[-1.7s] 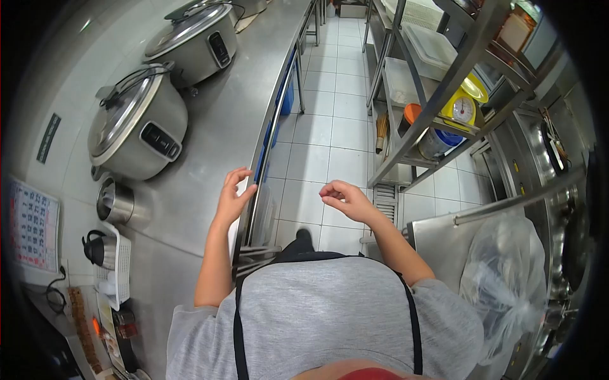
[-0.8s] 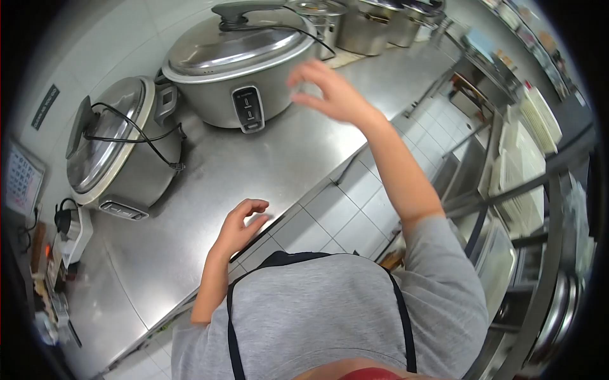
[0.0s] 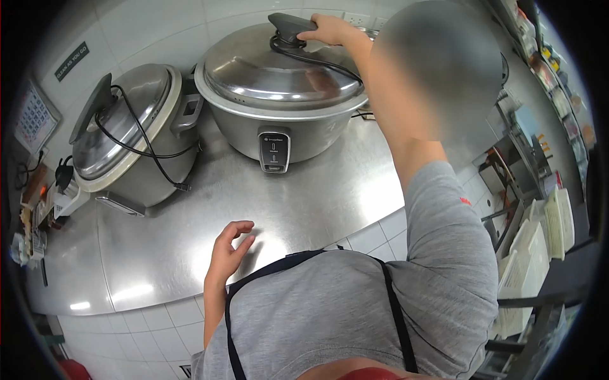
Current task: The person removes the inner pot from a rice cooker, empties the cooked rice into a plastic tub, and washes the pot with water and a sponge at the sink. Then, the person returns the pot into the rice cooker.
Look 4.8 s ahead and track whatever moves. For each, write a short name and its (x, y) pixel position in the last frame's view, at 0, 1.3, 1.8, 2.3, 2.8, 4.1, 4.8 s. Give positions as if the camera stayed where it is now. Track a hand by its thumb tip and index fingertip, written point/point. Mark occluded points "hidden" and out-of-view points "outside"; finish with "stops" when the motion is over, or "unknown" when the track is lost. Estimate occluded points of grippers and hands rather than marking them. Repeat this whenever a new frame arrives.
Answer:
large steel rice cooker lid: (281, 65) (380, 31) (384, 22) stops
gray plastic tub: hidden (469, 47) (469, 47) (462, 37) (502, 75) (89, 318) (86, 280)
left hand: (254, 238)/(252, 226) (272, 224)/(268, 212) (305, 191)/(304, 182) (377, 181)/(371, 173) (383, 197)/(376, 188) unknown
right hand: (298, 40)/(314, 26) (399, 14)/(418, 10) (458, 45)/(469, 54) (479, 54)/(475, 49) (515, 96)/(513, 91) (110, 334)/(78, 305) (103, 332)/(92, 321)

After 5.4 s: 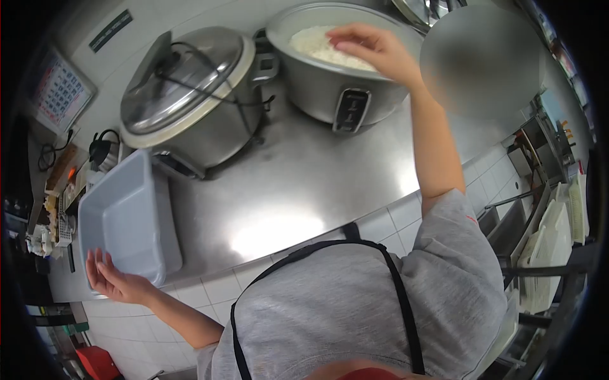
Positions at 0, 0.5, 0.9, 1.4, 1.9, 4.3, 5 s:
gray plastic tub: (127, 220) (314, 137) stops
metal inner pot: (343, 43) (354, 51) (355, 54) (344, 60) (348, 58) (303, 34) (293, 67)
mass of cooked rice: (328, 47) (366, 49) (372, 48) (358, 54) (363, 51) (330, 24) (299, 61)
left hand: (99, 265)/(90, 258) (302, 55)/(295, 65) (297, 56)/(295, 60) (301, 50)/(290, 58) (302, 56)/(293, 60) (223, 86)/(222, 102) (210, 90)/(206, 100)
right hand: (341, 47)/(330, 37) (395, 29)/(392, 23) (408, 26)/(406, 22) (372, 23)/(373, 12) (377, 16)/(381, 9) outside (360, 23)/(361, 20)

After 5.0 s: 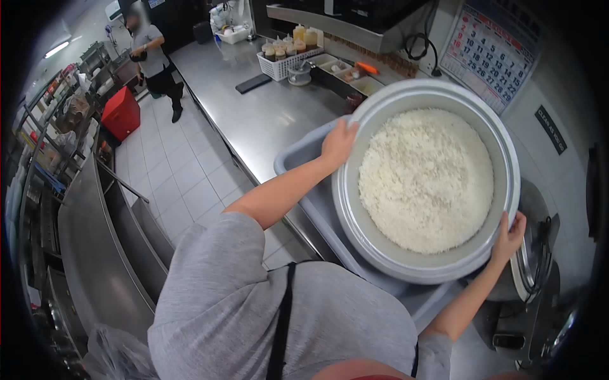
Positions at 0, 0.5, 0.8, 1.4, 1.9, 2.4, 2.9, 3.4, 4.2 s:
metal inner pot: (426, 180) (427, 176) (432, 172) (444, 161) (442, 160) (436, 159) (426, 198) (429, 202) (444, 158)
mass of cooked rice: (425, 180) (434, 172) (439, 169) (449, 159) (438, 159) (438, 155) (433, 203) (426, 211) (422, 174)
left hand: (357, 120)/(352, 123) (463, 79)/(449, 82) (448, 66)/(435, 77) (451, 74)/(437, 76) (461, 78)/(450, 80) (457, 78)/(441, 76) (459, 105)/(444, 97) (461, 117)/(449, 98) (449, 88)/(433, 76)
right hand: (506, 214)/(510, 213) (504, 202)/(511, 204) (502, 205)/(509, 210) (462, 130)/(476, 120) (453, 120)/(481, 108) (442, 136)/(462, 111) (418, 216)/(417, 193) (477, 163)/(477, 159) (457, 145)/(462, 154)

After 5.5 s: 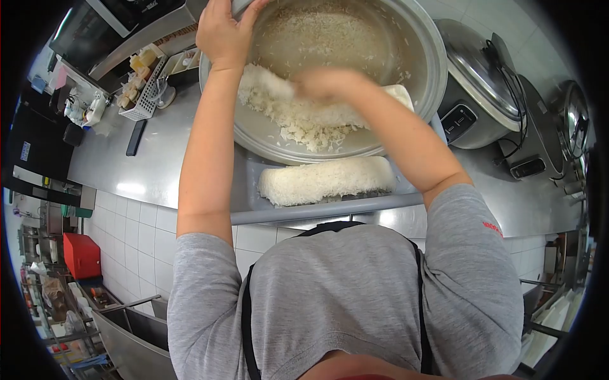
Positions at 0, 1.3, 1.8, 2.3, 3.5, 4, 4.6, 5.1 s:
metal inner pot: (324, 65) (342, 58) (353, 55) (353, 55) (366, 13) (384, 13) (366, 15) outside
mass of cooked rice: (309, 114) (315, 102) (324, 128) (337, 139) stops
left hand: outside/(238, 3) outside (271, 25)/(240, 31) (261, 40)/(235, 50) outside outside outside outside
right hand: (301, 87)/(303, 79) outside (262, 65)/(261, 59) (392, 46)/(391, 43) outside (332, 58)/(347, 47) (311, 40)/(302, 17) outside

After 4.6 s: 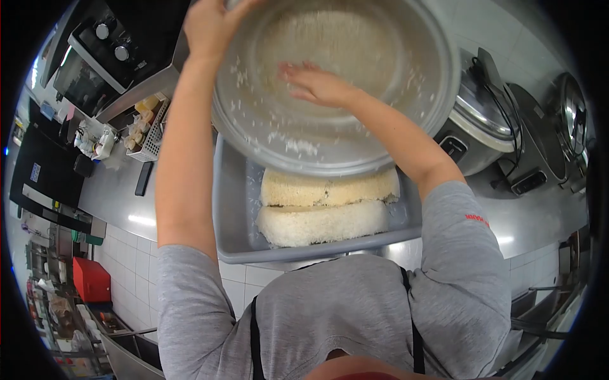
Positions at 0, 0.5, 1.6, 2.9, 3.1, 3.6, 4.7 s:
metal inner pot: (333, 68) (336, 40) (303, 32) (306, 41) (307, 41) (302, 41) (305, 47)
left hand: outside/(225, 3) outside outside outside outside stops
right hand: (292, 93)/(281, 69) outside (296, 64)/(289, 54) (361, 31)/(374, 8) (328, 79)/(342, 62) (321, 44)/(323, 28) (318, 78)/(318, 81)

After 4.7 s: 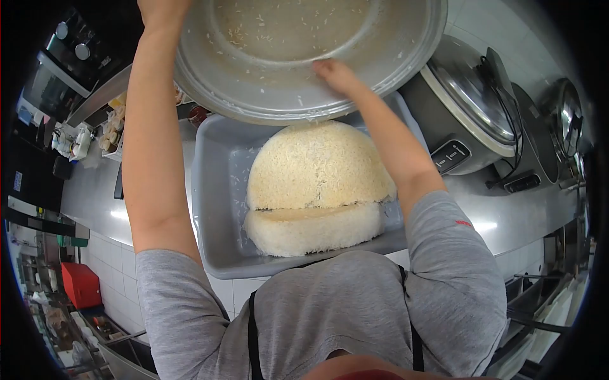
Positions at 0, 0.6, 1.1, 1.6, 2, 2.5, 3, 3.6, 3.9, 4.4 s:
metal inner pot: (306, 33) (304, 36) (307, 38) (314, 39) (319, 40) (288, 57) (259, 56) (297, 15) (280, 31) (246, 24)
right hand: (311, 66)/(310, 70) (329, 104)/(329, 105) (350, 99)/(351, 99) (287, 120)/(287, 115) (253, 99)/(253, 84) (228, 154)/(220, 117) (367, 114)/(367, 110) (293, 130)/(296, 126) (338, 101)/(346, 99) (310, 21)/(314, 16)

